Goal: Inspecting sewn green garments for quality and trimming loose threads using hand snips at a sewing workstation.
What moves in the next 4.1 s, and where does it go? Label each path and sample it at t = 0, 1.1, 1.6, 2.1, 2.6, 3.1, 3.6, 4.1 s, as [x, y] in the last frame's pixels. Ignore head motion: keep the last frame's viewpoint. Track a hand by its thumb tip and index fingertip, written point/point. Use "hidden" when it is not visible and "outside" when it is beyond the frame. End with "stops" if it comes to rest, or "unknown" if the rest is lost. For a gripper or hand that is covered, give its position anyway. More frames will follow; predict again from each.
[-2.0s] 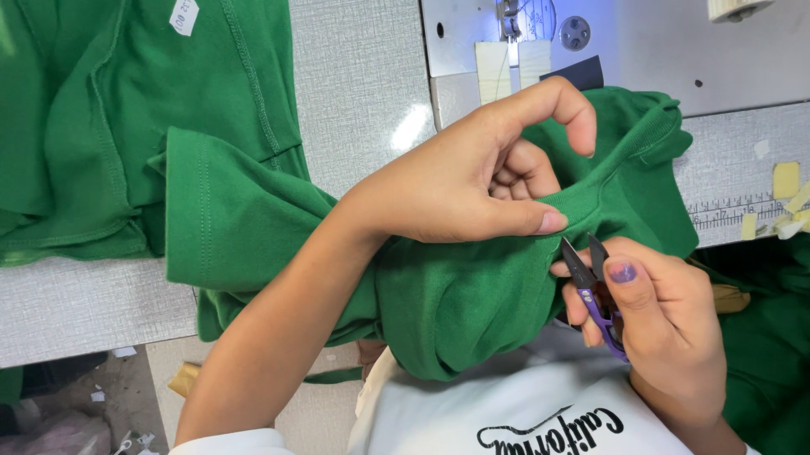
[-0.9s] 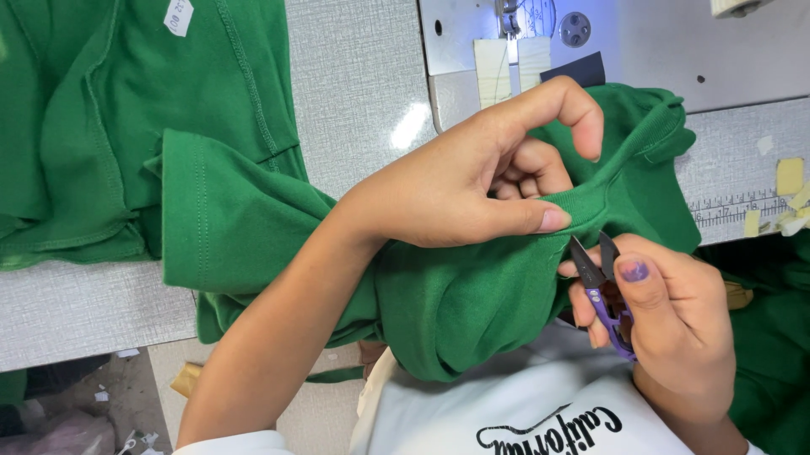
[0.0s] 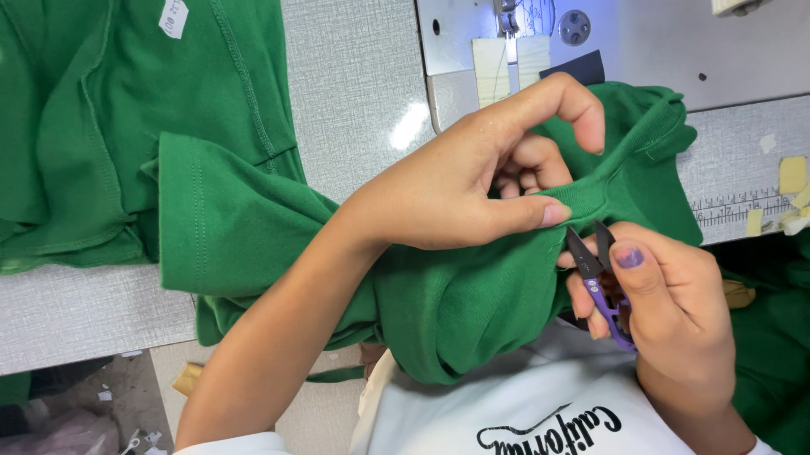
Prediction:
purple thread snips: [604, 286] [612, 293] [726, 278] [628, 271] [661, 296] [601, 311] [602, 307] [607, 302]
left hand: [567, 209]/[582, 155] [570, 218]/[590, 154] [572, 224]/[582, 162] [573, 224]/[581, 157] [565, 230]/[580, 161] [565, 227]/[587, 165] [566, 225]/[584, 158] [571, 227]/[581, 159]
right hand: [624, 240]/[569, 267] [632, 249]/[578, 270] [792, 262]/[705, 242] [549, 265]/[593, 247] [687, 283]/[603, 270] [623, 259]/[552, 313] [617, 251]/[549, 308] [630, 249]/[554, 301]

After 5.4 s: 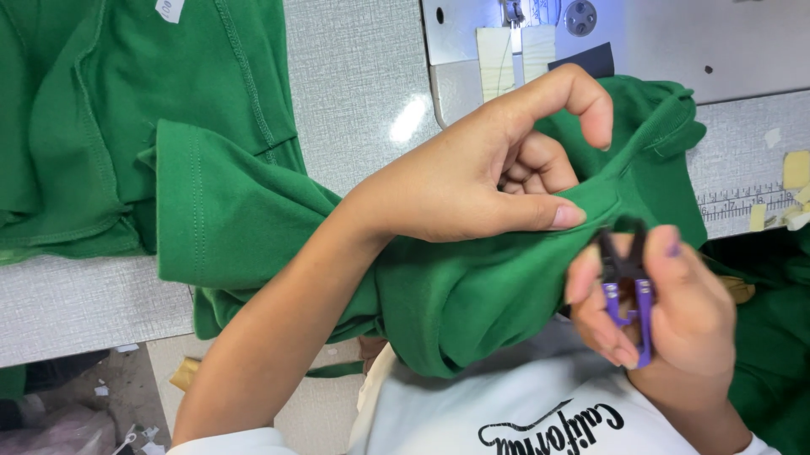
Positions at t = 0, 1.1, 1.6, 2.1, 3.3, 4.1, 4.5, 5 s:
purple thread snips: [626, 291] [603, 309] [606, 303] [606, 296] [604, 298] [717, 279] [615, 261] [714, 269]
right hand: [681, 230]/[583, 291] [635, 249]/[547, 302] [630, 244]/[547, 298] [635, 236]/[549, 291] [627, 235]/[549, 296] [720, 280]/[684, 233] [562, 241]/[581, 253] [644, 254]/[626, 260]

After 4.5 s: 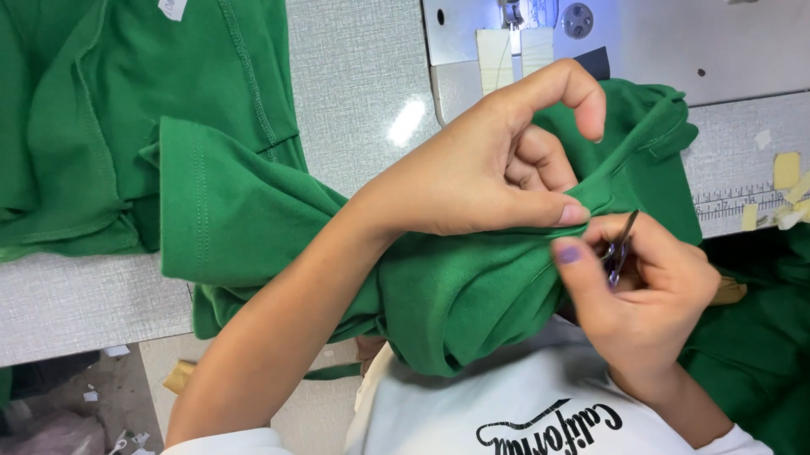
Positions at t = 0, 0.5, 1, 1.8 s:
purple thread snips: [618, 255] [717, 259] [731, 213] outside
green T-shirt: [443, 258] [445, 256] [447, 259] [555, 310]
left hand: [585, 216]/[581, 143] [580, 215]/[584, 151] [572, 201]/[550, 151] [610, 292]/[634, 227]
right hand: [563, 238]/[582, 250] [646, 248]/[628, 255] [689, 193]/[679, 210] [717, 177]/[691, 128]

